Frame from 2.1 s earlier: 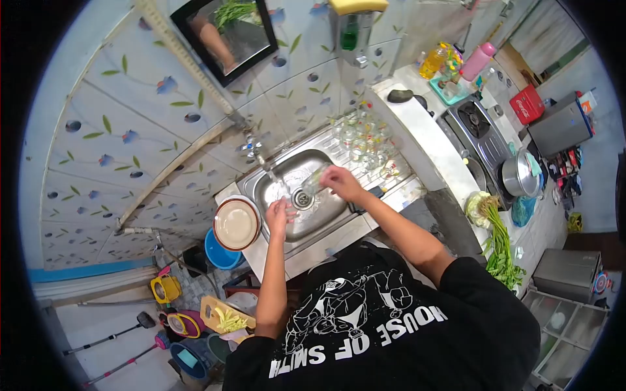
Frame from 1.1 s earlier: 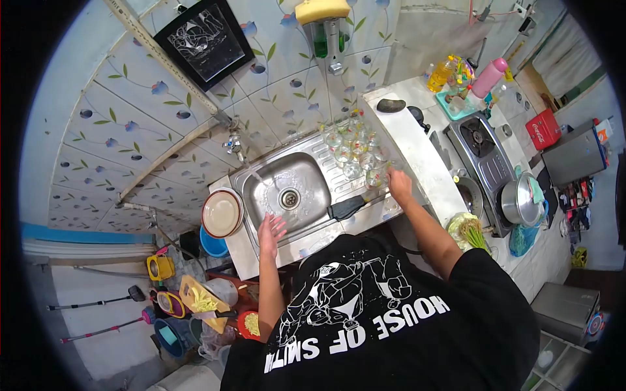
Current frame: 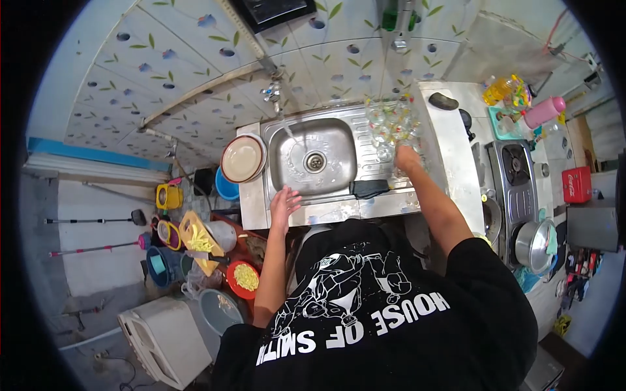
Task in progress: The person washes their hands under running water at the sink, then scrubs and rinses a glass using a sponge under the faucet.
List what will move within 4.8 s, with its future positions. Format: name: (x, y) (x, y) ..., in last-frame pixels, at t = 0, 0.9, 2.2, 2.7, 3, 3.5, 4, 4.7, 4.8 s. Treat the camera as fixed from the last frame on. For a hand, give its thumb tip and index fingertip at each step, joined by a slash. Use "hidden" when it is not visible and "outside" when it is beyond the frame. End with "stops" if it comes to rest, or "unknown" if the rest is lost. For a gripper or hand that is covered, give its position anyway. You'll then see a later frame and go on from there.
clear drinking glass with orange print: (402, 147) (323, 145) (279, 132) (282, 135) (280, 134) (279, 143) (283, 136) stops
left hand: (285, 187)/(291, 189) (284, 168)/(293, 170) (275, 119)/(280, 127) (276, 124)/(289, 133) (270, 124)/(283, 136) (273, 136)/(291, 149) (276, 134)/(293, 141) (278, 140)/(292, 143) (278, 139)/(291, 143)
right hand: (398, 156)/(399, 154) (331, 139)/(328, 144) (280, 123)/(280, 128) (276, 125)/(279, 132) (277, 124)/(280, 131) (272, 138)/(275, 139) (278, 143)/(280, 140) (270, 144)/(270, 142) (270, 143)/(272, 141)

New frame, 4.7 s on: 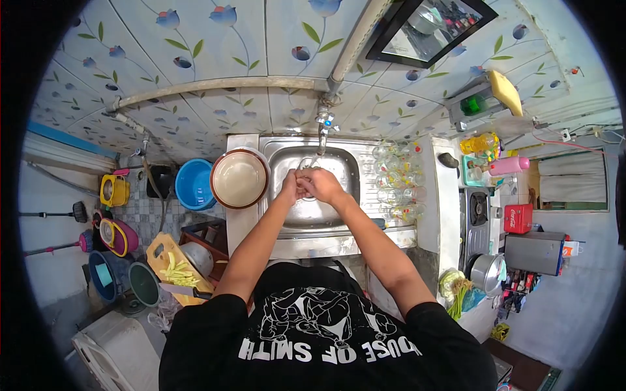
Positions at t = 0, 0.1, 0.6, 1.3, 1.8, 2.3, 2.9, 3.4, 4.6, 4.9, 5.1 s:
clear drinking glass with orange print: (307, 169) (307, 168) (309, 165) (311, 175) (309, 162) (321, 172) (309, 167) (319, 164) (314, 166) (308, 167) (309, 169)
left hand: (294, 167)/(309, 174) (295, 166)/(308, 173) (299, 159)/(299, 159) (308, 162)/(313, 169) (321, 160)/(314, 155) (332, 163)/(329, 154) (315, 155)/(314, 155) (328, 159)/(323, 156) (304, 156)/(314, 161) (296, 153)/(307, 159) (304, 156)/(315, 164)
right hand: (303, 180)/(301, 176) (304, 179)/(302, 175) (322, 158)/(314, 160) (312, 167)/(316, 173) (325, 156)/(317, 164) (334, 171)/(323, 174) (303, 177)/(309, 170) (309, 180)/(310, 170) (310, 176)/(313, 172) (307, 175)/(308, 168) (314, 165)/(315, 164)

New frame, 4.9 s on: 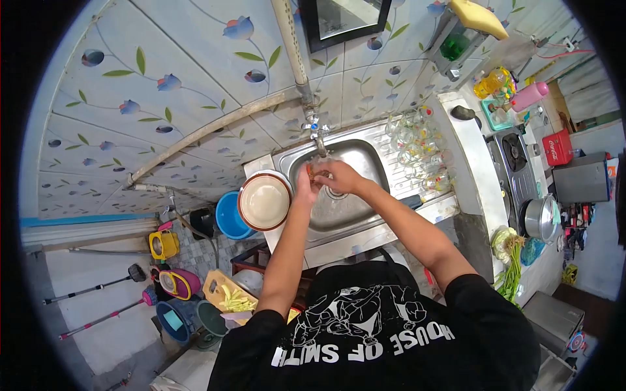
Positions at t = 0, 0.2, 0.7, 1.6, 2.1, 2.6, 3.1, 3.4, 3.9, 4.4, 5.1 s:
left hand: (305, 161)/(317, 163) (311, 162)/(325, 166) (306, 162)/(324, 173) (306, 168)/(317, 174) (310, 173)/(318, 174) (307, 167)/(323, 172) (305, 168)/(321, 173) (304, 166)/(319, 168) (308, 171)/(316, 168) (308, 171)/(320, 167) (303, 175)/(317, 177)
right hand: (317, 180)/(317, 173) (322, 168)/(324, 166) (318, 170)/(319, 168) (314, 175)/(314, 173) (316, 176)/(321, 177) (314, 171)/(315, 173) (312, 179)/(313, 178) (319, 164)/(320, 170) (314, 170)/(319, 172) (317, 181)/(323, 177) (315, 195)/(315, 193)

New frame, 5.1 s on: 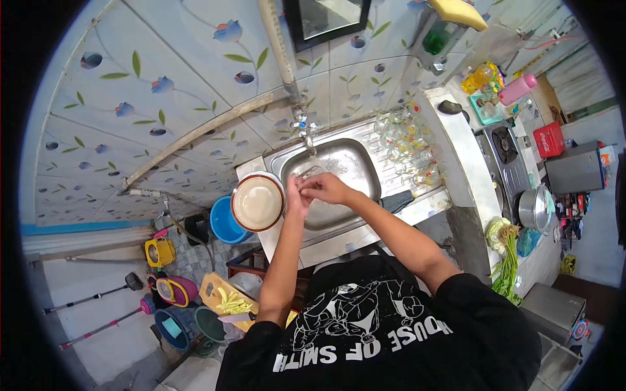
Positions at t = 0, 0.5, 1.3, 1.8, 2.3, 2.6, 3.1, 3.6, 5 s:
clear drinking glass with orange print: (307, 179) (391, 163) (410, 164) (401, 165) (401, 165) (401, 165) (401, 165) (401, 165) hidden
clear printed drinking glass: hidden hidden hidden hidden (436, 155) (433, 154) (455, 151) (334, 173) (309, 176)
left hand: (293, 173)/(308, 175) (313, 195)/(318, 197) (349, 208)/(346, 209) (358, 222)/(355, 220) (358, 222)/(354, 220) (341, 236)/(339, 234) (341, 238)/(338, 237) (324, 232)/(323, 230) (297, 168)/(318, 175)
right hand: (305, 192)/(306, 191) (400, 165)/(397, 168) (427, 166)/(429, 168) (423, 168)/(420, 168) (435, 166)/(434, 158) (431, 168)/(430, 154) (450, 158)/(447, 155) (341, 167)/(336, 170) (308, 181)/(309, 178)

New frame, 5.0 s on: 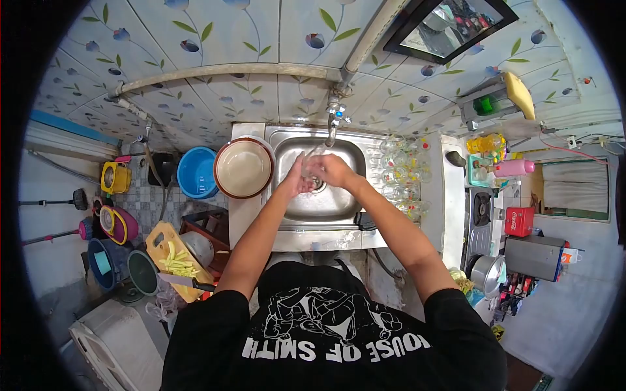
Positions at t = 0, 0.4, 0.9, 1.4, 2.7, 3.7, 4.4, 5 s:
left hand: (304, 151)/(318, 167) (308, 149)/(322, 165) (300, 151)/(312, 168) (300, 147)/(314, 164) (312, 152)/(324, 169) (310, 151)/(319, 159) (318, 148)/(327, 161) (311, 151)/(317, 156)
right hand: (312, 169)/(313, 166) (313, 157)/(315, 158) (309, 167)/(312, 163) (315, 161)/(318, 164) (324, 163)/(325, 165) (317, 167)/(316, 161) (323, 172)/(324, 166) (318, 159)/(322, 159)

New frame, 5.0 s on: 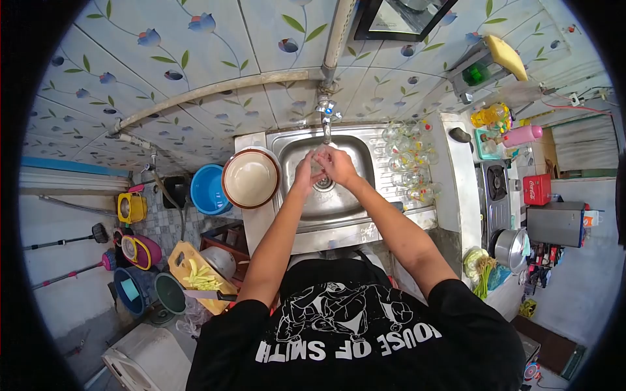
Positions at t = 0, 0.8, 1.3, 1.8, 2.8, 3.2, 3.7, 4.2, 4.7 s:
left hand: (312, 152)/(318, 155) (309, 151)/(320, 159) (327, 147)/(327, 149) (312, 152)/(324, 162) (319, 147)/(326, 153) (309, 161)/(316, 177) (318, 152)/(329, 154) (310, 155)/(322, 160) (316, 168)/(304, 160)
right hand: (318, 158)/(323, 157) (322, 147)/(320, 155) (345, 148)/(331, 154) (321, 155)/(324, 156) (330, 160)/(330, 159) (315, 154)/(322, 162) (330, 163)/(329, 161) (320, 166)/(323, 164) (319, 143)/(313, 153)

